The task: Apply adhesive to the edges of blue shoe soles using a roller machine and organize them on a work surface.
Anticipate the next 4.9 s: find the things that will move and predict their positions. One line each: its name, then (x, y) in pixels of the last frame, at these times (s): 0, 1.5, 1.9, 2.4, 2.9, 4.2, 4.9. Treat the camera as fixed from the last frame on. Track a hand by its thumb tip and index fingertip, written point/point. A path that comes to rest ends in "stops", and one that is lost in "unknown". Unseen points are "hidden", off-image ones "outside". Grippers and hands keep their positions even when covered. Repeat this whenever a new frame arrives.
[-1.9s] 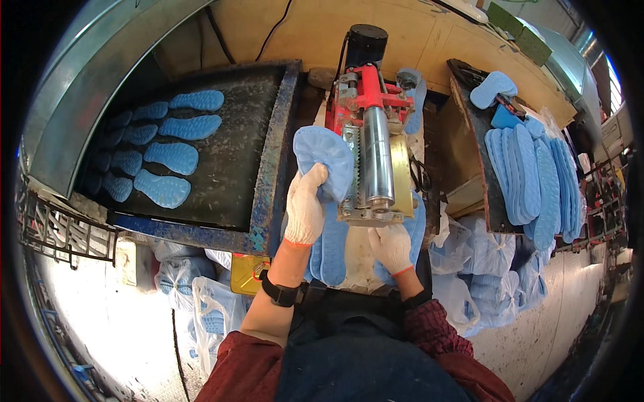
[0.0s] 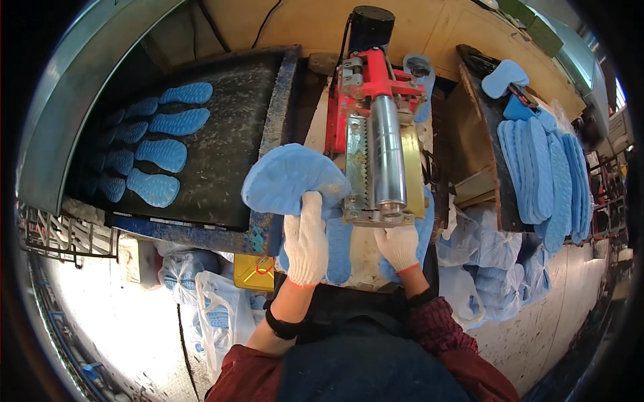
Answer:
blue shoe sole: (295, 181) (300, 154) (264, 207) (336, 239) (409, 264) (352, 153) (221, 174)
blue shoe sole: (339, 251) (339, 251) (339, 251) (339, 251) (339, 251) (339, 251) (331, 238)
left hand: (307, 194)/(311, 181) (294, 164)/(302, 152) (237, 189)/(250, 175) (317, 276)/(326, 254) (336, 294)/(352, 261) (304, 160)/(317, 140) (176, 178)/(198, 165)
right hand: (378, 225)/(382, 225) (378, 225)/(382, 223) (379, 227)/(382, 223) (337, 285)/(322, 252) (425, 280)/(432, 234) (391, 231)/(387, 227) (356, 222)/(371, 200)

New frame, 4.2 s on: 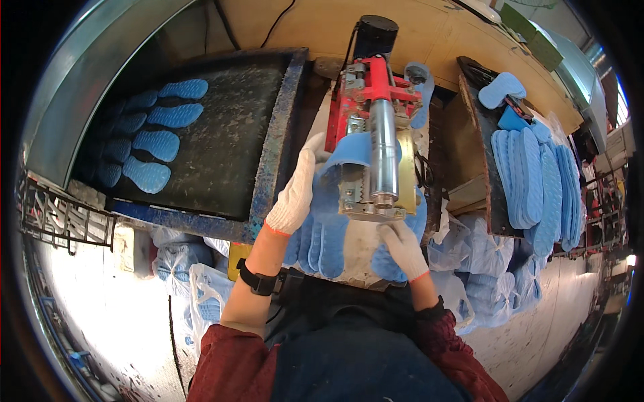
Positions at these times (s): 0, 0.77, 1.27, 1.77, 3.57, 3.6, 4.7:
blue shoe sole: (352, 153) (219, 168) (194, 178) stops
blue shoe sole: (333, 241) (328, 230) (425, 153) (403, 163) (198, 143) stops
blue shoe sole: hidden hidden hidden hidden (408, 142) (402, 144) (298, 190)
left hand: (309, 154)/(320, 138) (184, 164)/(206, 154) (240, 171)/(234, 145) (342, 130)/(340, 97) (300, 141)/(296, 104) (316, 136)/(310, 97) (266, 172)/(280, 160)
right hand: (385, 229)/(381, 225) (351, 220)/(367, 200) (445, 175)/(442, 156) (439, 196)/(442, 191) (436, 167)/(426, 142) (431, 167)/(421, 142) (342, 206)/(352, 190)

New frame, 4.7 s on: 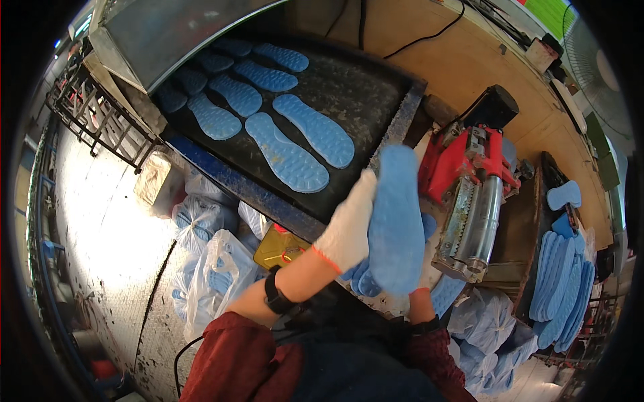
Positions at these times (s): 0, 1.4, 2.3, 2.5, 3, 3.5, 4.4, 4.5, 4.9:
blue shoe sole: (396, 219) (324, 96) stops
blue shoe sole: hidden (470, 209) (394, 233) (382, 141) (340, 70) (331, 66) stops
left hand: (379, 190)/(391, 184) (466, 145)/(465, 123) (399, 200)/(416, 214) (371, 96)/(390, 109) (360, 61)/(366, 71) (398, 224)/(392, 193) (410, 238)/(403, 224) (407, 236)/(399, 219) (406, 233)/(405, 211)
right hand: (404, 242)/(416, 231) (498, 242)/(510, 216) (438, 276)/(459, 267) (438, 274)/(458, 267) (440, 277)/(458, 268) (443, 282)/(470, 276) (423, 259)/(437, 246) stops

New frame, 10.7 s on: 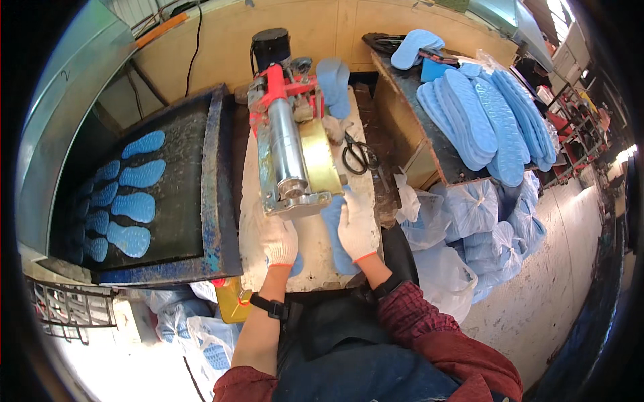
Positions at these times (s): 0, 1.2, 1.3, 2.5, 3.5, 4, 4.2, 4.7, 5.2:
glossy blue shoe sole: (500, 129) (500, 129) (500, 129) (500, 129) (500, 129) (500, 129) (500, 129) (500, 129) (487, 197)
stack of blue shoe soles: hidden hidden hidden hidden hidden hidden hidden (411, 257) (406, 280)
left hand: (285, 218)/(273, 200) (291, 211)/(283, 212) (290, 212)/(281, 213) (272, 215)/(255, 204) (267, 220)/(254, 206) (267, 221)/(255, 208) (271, 219)/(256, 204) (434, 268)/(452, 256) (390, 282)/(398, 257)
right hand: (344, 208)/(343, 195) (349, 204)/(348, 194) (367, 200)/(364, 192) (375, 209)/(378, 200) (385, 236)/(398, 232) (396, 237)/(405, 234) (410, 232)/(417, 228) (435, 300)/(439, 262) (498, 235)/(502, 209)

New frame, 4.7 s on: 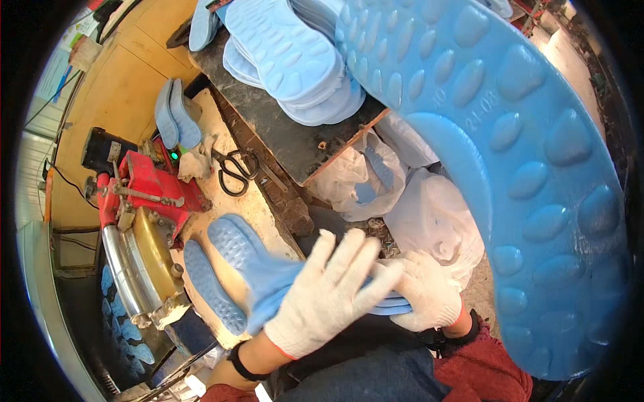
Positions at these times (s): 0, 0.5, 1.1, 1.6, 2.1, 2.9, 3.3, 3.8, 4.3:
glossy blue shoe sole: (513, 161) (414, 134) (433, 157) (309, 105) outside hidden hidden hidden hidden
stack of blue shoe soles: (322, 289) (324, 324) (283, 294) (281, 292) (287, 289) (254, 275) (262, 274) (268, 280) (255, 269)
left hand: (360, 292)/(380, 270) (306, 331)/(297, 306) (250, 294)/(266, 254) (248, 291)/(261, 255) (251, 284)/(268, 256) (223, 293)/(237, 268) (234, 303)/(245, 287) (228, 316)/(238, 298) (243, 302)/(245, 278)
right hand: (393, 313)/(374, 270) (431, 246)/(446, 149) (406, 327)/(415, 222) (391, 275)/(353, 57) outside (373, 184)/(372, 180) (390, 184)/(390, 179) (395, 168)/(396, 162) (376, 177)/(377, 165)

